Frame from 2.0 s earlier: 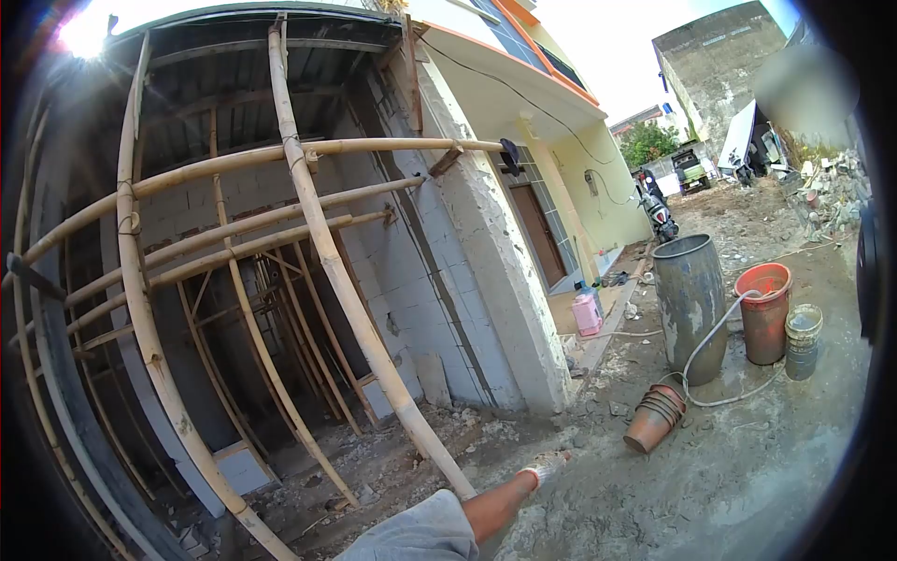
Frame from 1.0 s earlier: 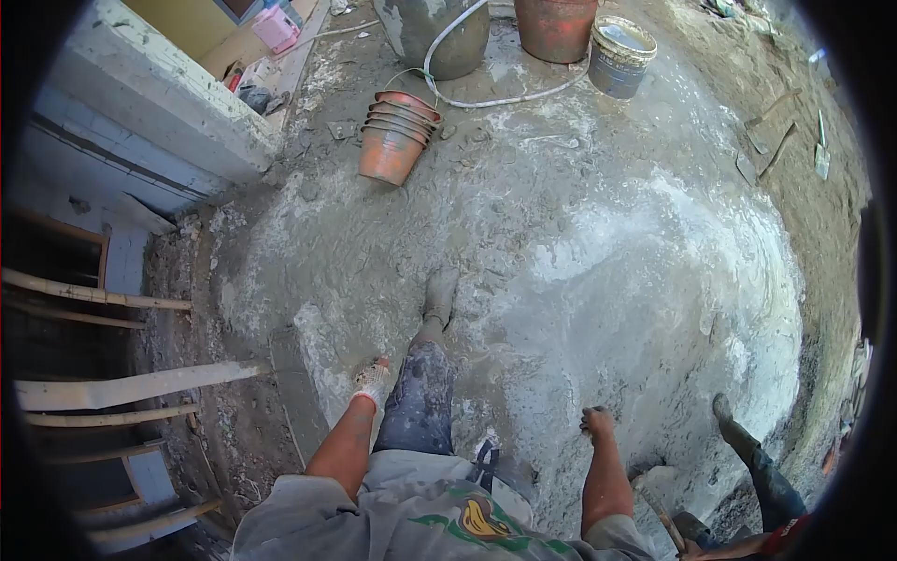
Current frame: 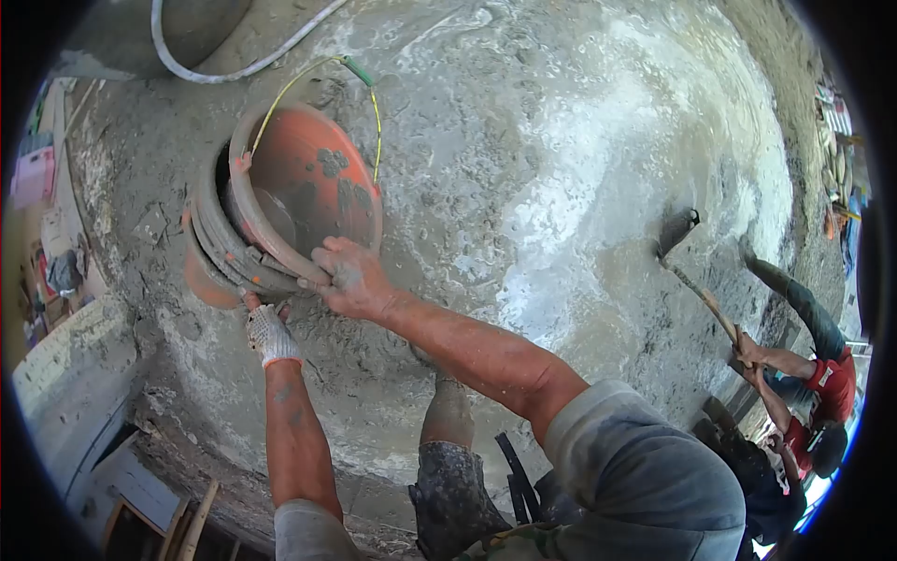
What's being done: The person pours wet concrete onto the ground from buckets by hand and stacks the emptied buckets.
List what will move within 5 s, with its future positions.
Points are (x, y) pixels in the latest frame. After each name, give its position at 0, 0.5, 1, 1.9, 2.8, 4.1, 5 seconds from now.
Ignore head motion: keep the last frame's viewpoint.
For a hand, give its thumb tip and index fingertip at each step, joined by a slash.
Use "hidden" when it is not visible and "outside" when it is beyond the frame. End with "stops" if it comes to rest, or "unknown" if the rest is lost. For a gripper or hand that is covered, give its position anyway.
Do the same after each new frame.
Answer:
orange bucket with yellow-green handle: (306, 194) (681, 299) (678, 355) (738, 329) (687, 409) hidden hidden
cement-coated orange bucket: (231, 224) (640, 269) (641, 292) (641, 292) (641, 292) (641, 292) (695, 322)
cement-coated orange bucket with yellow handle: (220, 238) (630, 255) (632, 262) stops
cement-coated bucket with wire handle: (210, 250) (649, 260) (678, 278) stops
orange bucket with green handle grip: (210, 278) (642, 234) (676, 245) stops
left hand: (244, 284)/(261, 282) (649, 275)/(628, 262) (662, 389)/(669, 365) (722, 355)/(721, 339) (665, 419)/(678, 405) (645, 394)/(639, 384) (688, 348)/(700, 328)
right hand: (306, 278)/(329, 264) (653, 319)/(649, 312) (658, 395)/(658, 380) (719, 365)/(712, 365) (666, 436)/(662, 434) (653, 416)/(653, 406) (689, 362)/(678, 362)

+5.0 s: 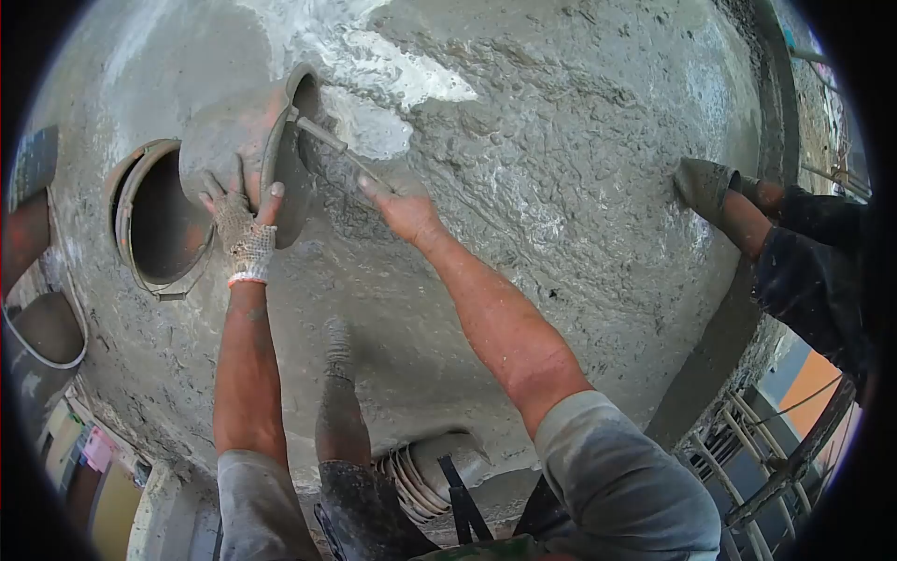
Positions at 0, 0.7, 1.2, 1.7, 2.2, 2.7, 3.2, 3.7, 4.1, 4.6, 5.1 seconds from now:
cement-coated orange bucket: (249, 157) (658, 292) (724, 399) (686, 414) hidden hidden hidden hidden hidden hidden hidden
cement-coated orange bucket with yellow handle: (165, 217) (165, 217) (165, 217) (165, 217) (180, 229) (185, 198) (199, 133) (386, 34) (561, 140) (638, 297) (706, 403)
left hand: (287, 197)/(241, 161) (638, 342)/(640, 305) (639, 356)/(624, 327) (281, 354)/(261, 352) (138, 270)/(132, 270) (146, 174)/(142, 181) (152, 154)/(135, 146) (352, 72)/(319, 34) (621, 205)/(627, 172) (633, 358)/(631, 328) (660, 397)/(649, 381)
right hand: (370, 185)/(382, 197) (677, 357)/(673, 364) (737, 408)/(733, 409) (660, 353)/(663, 352) (181, 316)/(193, 301) (197, 277)/(211, 262) (154, 129)/(172, 146) (496, 75)/(484, 104) (648, 217)/(635, 236) (688, 359)/(680, 365) (726, 417)/(724, 415)

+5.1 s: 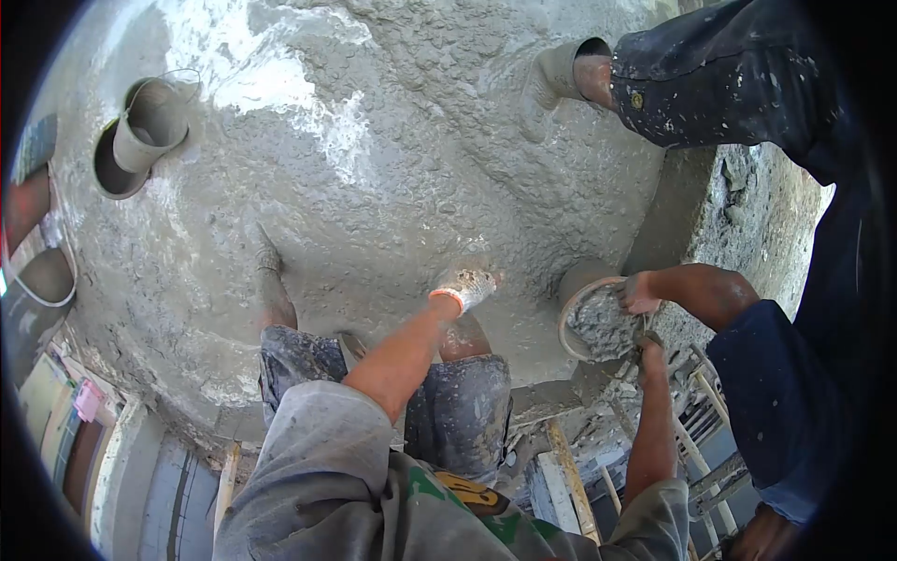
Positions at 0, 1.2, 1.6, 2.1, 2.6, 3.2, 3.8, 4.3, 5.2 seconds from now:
cement-coated bucket with wire handle: (150, 123) (150, 123) (148, 123) (184, 116) (314, 175) (514, 271) (462, 283) hidden hidden
orange bucket with green handle grip: (119, 165) (119, 165) (119, 165) (119, 165) (119, 165) (119, 165) (119, 165) (121, 165) (230, 21)
left hand: (492, 275)/(484, 259) (148, 153)/(140, 150) (110, 144)/(122, 151) (147, 109)/(148, 114) (266, 158)/(257, 168) (436, 222)/(424, 208) (138, 210)/(126, 221) (101, 179)/(90, 167) (188, 16)/(203, 20)
right hand: (632, 335)/(631, 333) (400, 304)/(412, 305) (145, 95)/(163, 66) (221, 137)/(226, 161) (387, 227)/(392, 244) (558, 335)/(564, 342) (390, 227)/(409, 225) (129, 130)/(139, 117) (273, 18)/(283, 32)

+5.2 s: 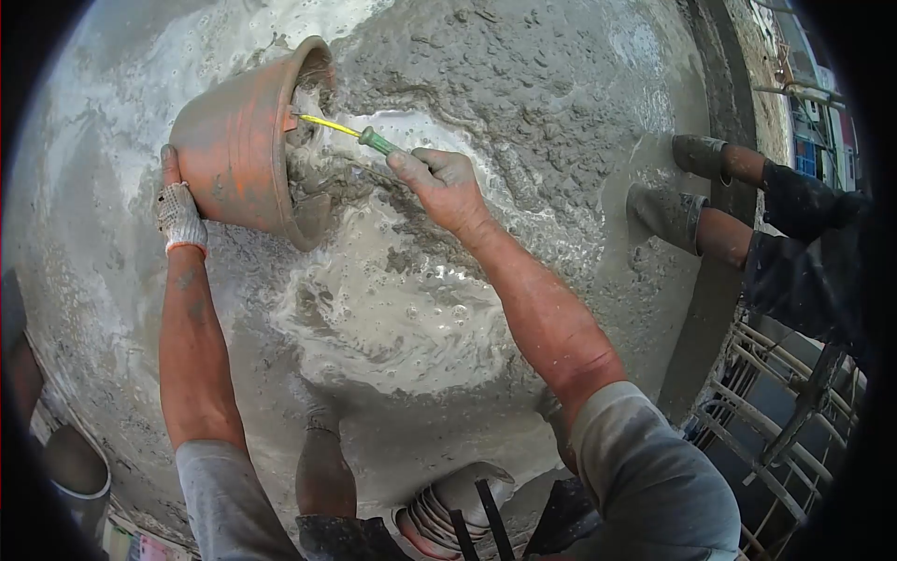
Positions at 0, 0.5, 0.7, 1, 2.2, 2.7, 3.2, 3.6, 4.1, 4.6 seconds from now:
orange bucket with green handle grip: (252, 147) (582, 258) (620, 312) (664, 363) hidden hidden hidden hidden hidden hidden
red-orange bucket with yellow handle: (416, 533) (416, 533) (416, 533) (416, 533) (416, 533) (416, 533) (451, 530) (507, 527) (430, 341) (345, 101)
cement-coated bucket with wire handle: hidden hidden hidden hidden (483, 524) (483, 524) (489, 523) (518, 512) (366, 331) (57, 107)
cement-coated bucket with orange rim: hidden hidden hidden hidden (494, 516) (494, 516) (498, 515) (527, 503) (356, 332) hidden
grey cement-coated bucket: (476, 491) (476, 491) (476, 491) (476, 491) (476, 491) (476, 491) (491, 470) (500, 459) (219, 269) hidden
left hand: (170, 148)/(195, 148) (584, 216)/(552, 225) (609, 297)/(594, 303) (637, 338)/(619, 341) (437, 395)/(394, 369) (566, 478)/(552, 473) (513, 512)/(508, 500) (548, 497)/(530, 491) (345, 427)/(281, 398) unknown
right hand: (398, 165)/(409, 187) (641, 314)/(637, 329) (675, 351)/(673, 363) (720, 378)/(719, 386) outside outside (496, 534)/(481, 529) (562, 539)/(555, 533) (569, 459)/(556, 444) outside

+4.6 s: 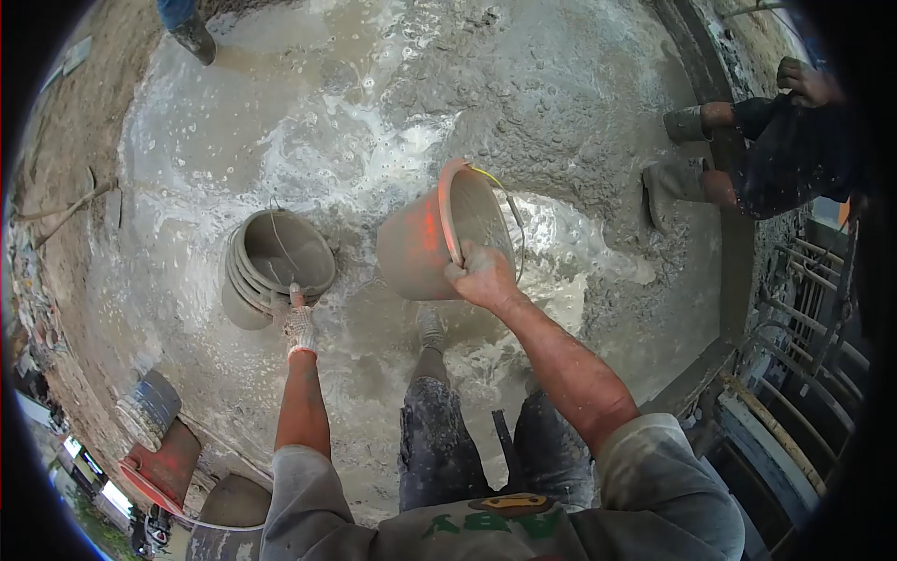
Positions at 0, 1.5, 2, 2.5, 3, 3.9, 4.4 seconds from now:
red-orange bucket with yellow handle: (446, 238) (343, 129) (532, 137) (691, 213) (705, 268) hidden hidden
cement-coated bucket with wire handle: (285, 255) (293, 249) (293, 249) (293, 249) (293, 249) (299, 200) (372, 134)
cement-coated bucket with orange rim: (249, 283) hidden hidden hidden hidden (279, 239) (351, 168)
grey cement-coated bucket: (244, 304) hidden hidden hidden hidden (263, 265) (270, 260)
left hand: (298, 289)/(287, 291) (288, 138)/(295, 150) (494, 116)/(482, 127) (656, 192)/(637, 207) (532, 189)/(520, 194) (242, 247)/(238, 247) (346, 159)/(327, 154)
right hand: (452, 266)/(460, 258) (412, 142)/(427, 151) (616, 176)/(622, 186) (739, 244)/(740, 250) (734, 297)/(738, 297) (361, 201)/(367, 194) (425, 138)/(440, 143)

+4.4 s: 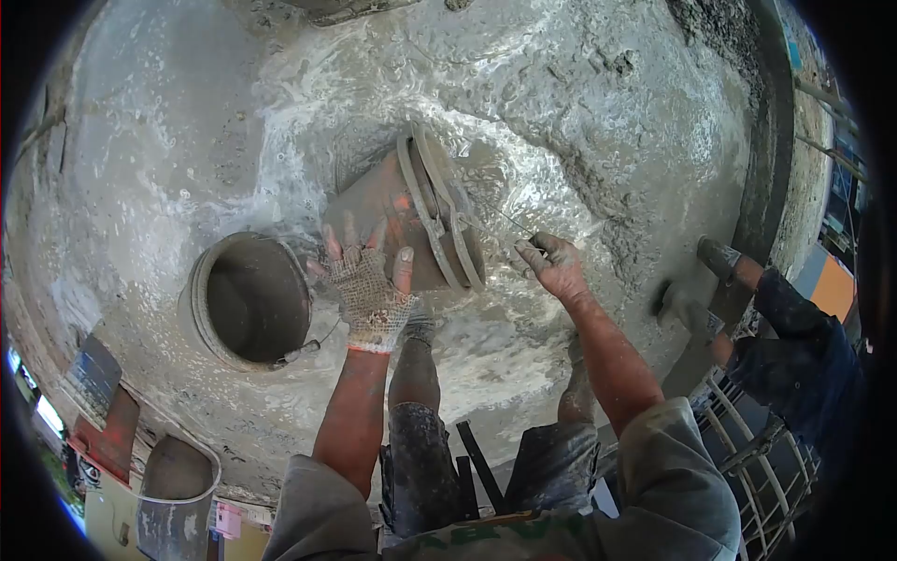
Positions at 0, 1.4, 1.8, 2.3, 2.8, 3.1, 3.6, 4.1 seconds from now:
cement-coated bucket with wire handle: (448, 208) (571, 284) (632, 304) (509, 140) (439, 130) (506, 157) (658, 272) (703, 386)
cement-coated bucket with orange rim: (385, 217) (493, 298) (512, 313) (331, 222) (293, 173) stops
left hand: (407, 252)/(372, 222) (557, 308)/(538, 285) (549, 316)/(537, 291) (363, 286)/(336, 280) (413, 113)/(391, 114) (488, 168)/(458, 163) (679, 265)/(662, 254) (665, 343)/(653, 333)
right hand: (520, 246)/(530, 252) (579, 330)/(586, 327) (651, 319)/(655, 322) (562, 213)/(567, 219) (561, 183)/(568, 199) (606, 230)/(613, 240) (670, 336)/(667, 338) (707, 418)/(706, 421)

